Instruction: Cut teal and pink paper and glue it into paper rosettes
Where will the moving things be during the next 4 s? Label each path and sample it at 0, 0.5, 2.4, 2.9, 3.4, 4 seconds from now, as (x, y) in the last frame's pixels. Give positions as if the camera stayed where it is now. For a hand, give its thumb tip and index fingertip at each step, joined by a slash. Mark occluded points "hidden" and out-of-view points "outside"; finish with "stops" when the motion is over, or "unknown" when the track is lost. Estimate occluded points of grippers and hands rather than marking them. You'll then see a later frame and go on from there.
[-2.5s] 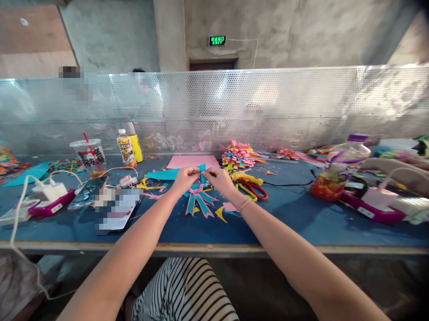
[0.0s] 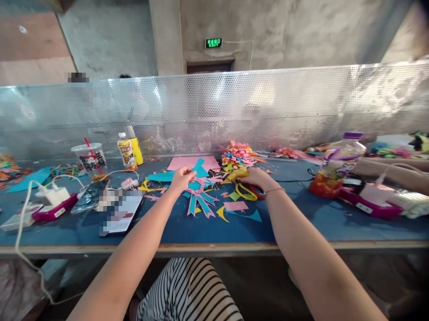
small teal paper strip: (199, 167) (203, 174) (199, 170) (199, 171) (199, 172) (200, 164)
yellow hot glue gun: (240, 174) (229, 156) (252, 179) stops
left hand: (198, 171)/(195, 173) (204, 179)/(200, 181) (196, 172)/(194, 174) (197, 174)/(195, 176) (197, 173)/(194, 175) (202, 173)/(196, 173)
right hand: (240, 179)/(243, 176) (231, 163)/(234, 153) (211, 175)/(203, 184) unknown

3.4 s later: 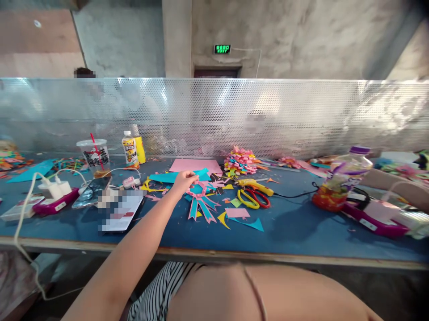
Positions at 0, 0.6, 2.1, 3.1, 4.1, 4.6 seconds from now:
pink and teal paper rosette: (200, 201) (200, 201) (196, 182) (197, 181) stops
small teal paper strip: (202, 175) (204, 167) (223, 162) (210, 172) stops
left hand: (200, 175)/(197, 178) (205, 176)/(198, 176) (189, 170)/(183, 160) (191, 167)/(184, 160) stops

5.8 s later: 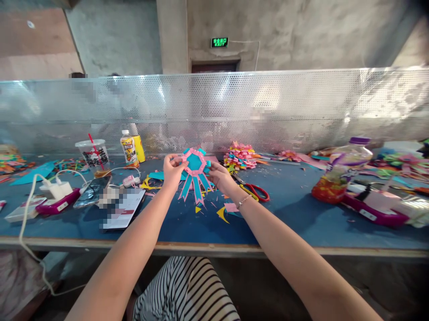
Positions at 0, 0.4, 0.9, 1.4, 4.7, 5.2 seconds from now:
right hand: (207, 173)/(205, 164) (205, 173)/(204, 164) (206, 170)/(206, 166) (207, 170)/(207, 166) (196, 175)/(200, 161) (206, 172)/(208, 157)

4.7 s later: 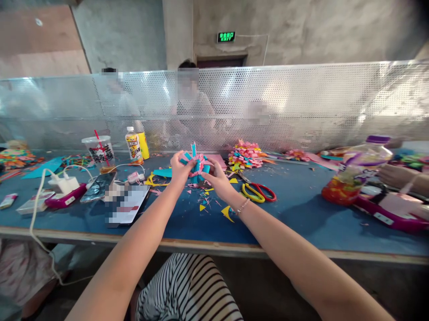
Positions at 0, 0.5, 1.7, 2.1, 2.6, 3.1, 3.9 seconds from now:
pink and teal paper rosette: (196, 165) (198, 166) (210, 181) (200, 189) (202, 180) (203, 177) (204, 176)
right hand: (201, 173)/(205, 159) (211, 170)/(213, 154) (222, 168)/(218, 161) (211, 177)/(210, 170) (218, 162)/(217, 165) (211, 171)/(212, 169) (214, 169)/(216, 161)

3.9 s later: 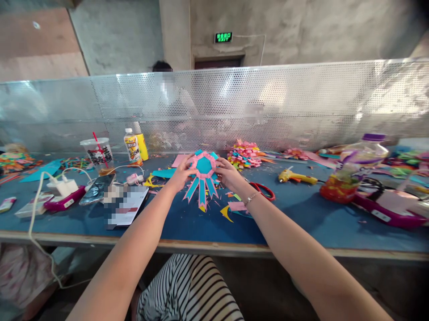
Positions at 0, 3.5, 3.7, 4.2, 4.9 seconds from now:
pink and teal paper rosette: (203, 177) (206, 197) stops
scissors with yellow and red handles: (262, 191) (239, 160) (242, 161) (243, 162) (234, 158)
large teal paper sheet: (165, 173) (200, 186) (199, 191) (202, 190) (198, 189)
left hand: (197, 171)/(195, 154) (194, 178)/(193, 177) (197, 178)/(195, 177) (197, 175)/(196, 173) (197, 165)/(198, 165)
right hand: (213, 169)/(215, 161) (230, 160)/(237, 156) (230, 161)/(240, 157) (230, 161)/(237, 160) (220, 164)/(227, 155)

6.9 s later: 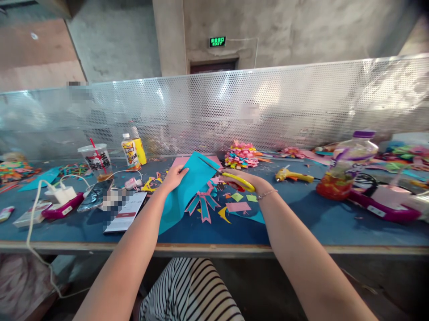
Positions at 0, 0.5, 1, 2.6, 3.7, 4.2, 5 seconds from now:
left hand: (189, 168)/(184, 175) (190, 169)/(187, 173) (194, 171)/(187, 178) (198, 175)/(190, 181) (198, 176)/(191, 182) (191, 170)/(189, 175) (179, 162)/(179, 161)

